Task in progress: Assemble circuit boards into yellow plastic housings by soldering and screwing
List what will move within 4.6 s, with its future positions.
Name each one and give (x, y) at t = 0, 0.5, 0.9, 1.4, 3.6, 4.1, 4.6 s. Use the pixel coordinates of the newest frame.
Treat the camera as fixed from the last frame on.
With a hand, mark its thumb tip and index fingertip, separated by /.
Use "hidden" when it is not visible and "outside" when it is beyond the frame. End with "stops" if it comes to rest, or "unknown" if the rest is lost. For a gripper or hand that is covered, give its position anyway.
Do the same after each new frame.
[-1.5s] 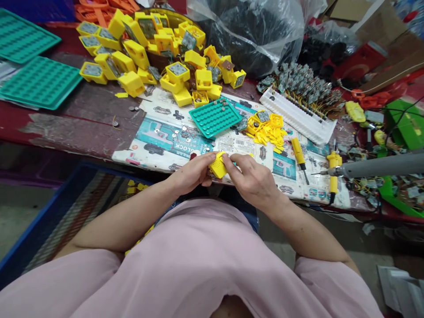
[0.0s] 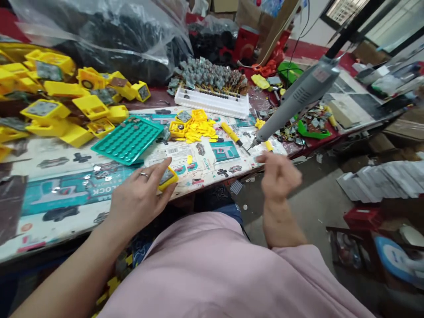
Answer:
small yellow plastic housing: (167, 178) (171, 181) (176, 176) (172, 182) (178, 177) stops
grey electric screwdriver: (299, 97) (299, 97) (280, 109) (253, 134) hidden (176, 134) (161, 144)
small grey-green circuit board: (166, 177) (169, 180) (176, 175) (171, 181) (179, 177) stops
left hand: (177, 184)/(173, 161) (167, 190)/(171, 164) (187, 183)/(169, 159) (180, 180)/(175, 160) (181, 184)/(178, 176) (184, 183)/(174, 165) (177, 185)/(180, 154)
right hand: (262, 160)/(253, 151) (264, 136)/(269, 132) (262, 139)/(271, 118) (249, 164)/(228, 133) unknown

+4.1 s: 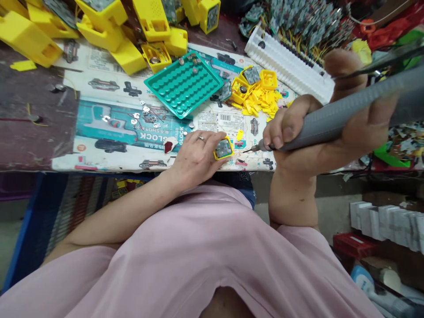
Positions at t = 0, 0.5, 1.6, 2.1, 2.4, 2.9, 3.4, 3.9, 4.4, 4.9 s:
grey electric screwdriver: (344, 117) (343, 127) hidden hidden (375, 110) (396, 107) (382, 141) stops
small grey-green circuit board: (223, 148) (226, 149) (228, 146) (227, 147) (226, 146) (224, 145) (224, 133) (221, 164) (207, 168) hidden
left hand: (228, 158)/(224, 135) (220, 157)/(238, 125) (228, 153)/(234, 117) (228, 156)/(235, 131) (236, 141)/(229, 141) (224, 144)/(226, 130) (218, 132)/(215, 132) (205, 167)/(220, 168) (196, 166)/(206, 162) (208, 152)/(204, 149)

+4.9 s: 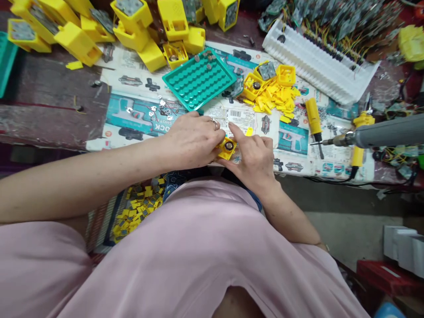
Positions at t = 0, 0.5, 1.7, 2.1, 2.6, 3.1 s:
small round black speaker: (229, 146) (228, 145) (228, 141) (229, 138) (255, 135) (253, 139)
left hand: (214, 146)/(211, 143) (214, 144)/(212, 145) (220, 136)/(218, 139) (227, 134)/(222, 136) (243, 138)/(241, 138) (243, 141)/(240, 144)
right hand: (217, 154)/(226, 125) (217, 153)/(226, 126) (214, 153)/(232, 116) (234, 143)/(229, 134) (260, 142)/(252, 135) (253, 144)/(248, 135)

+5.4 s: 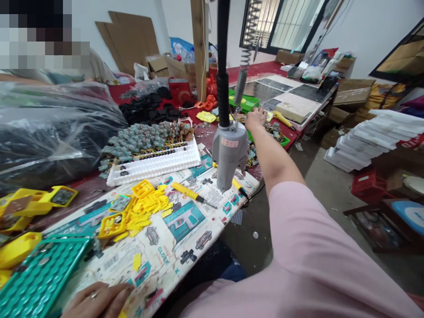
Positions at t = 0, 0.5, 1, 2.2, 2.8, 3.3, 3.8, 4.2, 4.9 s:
brown-backed circuit board with wires: hidden hidden hidden (179, 256) (163, 256) (160, 255) (159, 258) (159, 261) (159, 267)
small round black speaker: hidden hidden hidden (179, 246) (156, 247) (157, 247) (172, 237) (165, 239) (180, 239)
right hand: (245, 117)/(245, 118) (261, 105)/(260, 106) (256, 112)/(254, 113) (185, 250)/(167, 230) (157, 247)/(160, 230) (153, 248)/(165, 226) (164, 239)/(176, 218) (159, 241)/(170, 221) (169, 253)/(165, 244)

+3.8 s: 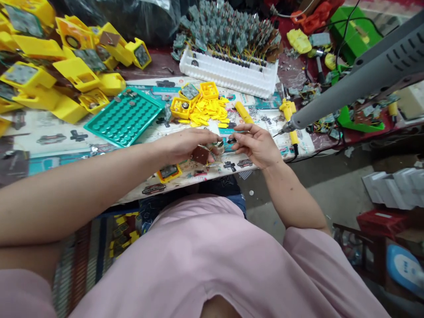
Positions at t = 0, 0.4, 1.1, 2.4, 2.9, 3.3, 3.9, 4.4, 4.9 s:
yellow soldering gun: (290, 119) (290, 119) (290, 119) (290, 119) (290, 119) (290, 119) (289, 124) (395, 144) (248, 183)
brown-backed circuit board with wires: (200, 155) (202, 156) (204, 158) (264, 145) stops
small round black speaker: (232, 140) (229, 137) (226, 150) (203, 153) stops
left hand: (217, 139)/(221, 140) (223, 145)/(228, 133) (199, 122)/(198, 125) (203, 153)/(203, 152) (209, 150)/(206, 146) (222, 154)/(229, 162) (156, 137)/(176, 124) (214, 176)/(221, 174) (262, 233)/(261, 174)
right hand: (232, 135)/(235, 129) (232, 133)/(232, 128) (214, 154)/(211, 147) (280, 135)/(276, 135) (281, 146)/(279, 145) (241, 165)/(233, 156) (290, 132)/(292, 131) (357, 167)/(353, 165) (252, 209)/(258, 204)

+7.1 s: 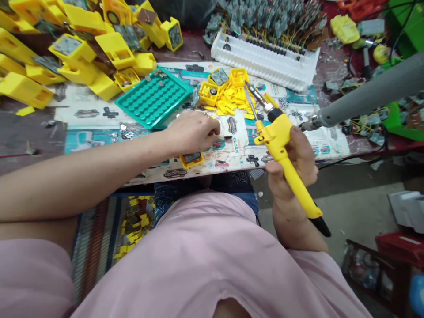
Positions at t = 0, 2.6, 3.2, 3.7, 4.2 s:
yellow soldering gun: (282, 150) (279, 197) (276, 195) (284, 200) (278, 197)
left hand: (215, 137)/(213, 136) (220, 150)/(214, 155) stops
right hand: (266, 168)/(291, 128) (259, 191)/(264, 192) (254, 187)/(261, 191) (261, 190)/(265, 191) (258, 194)/(266, 189)

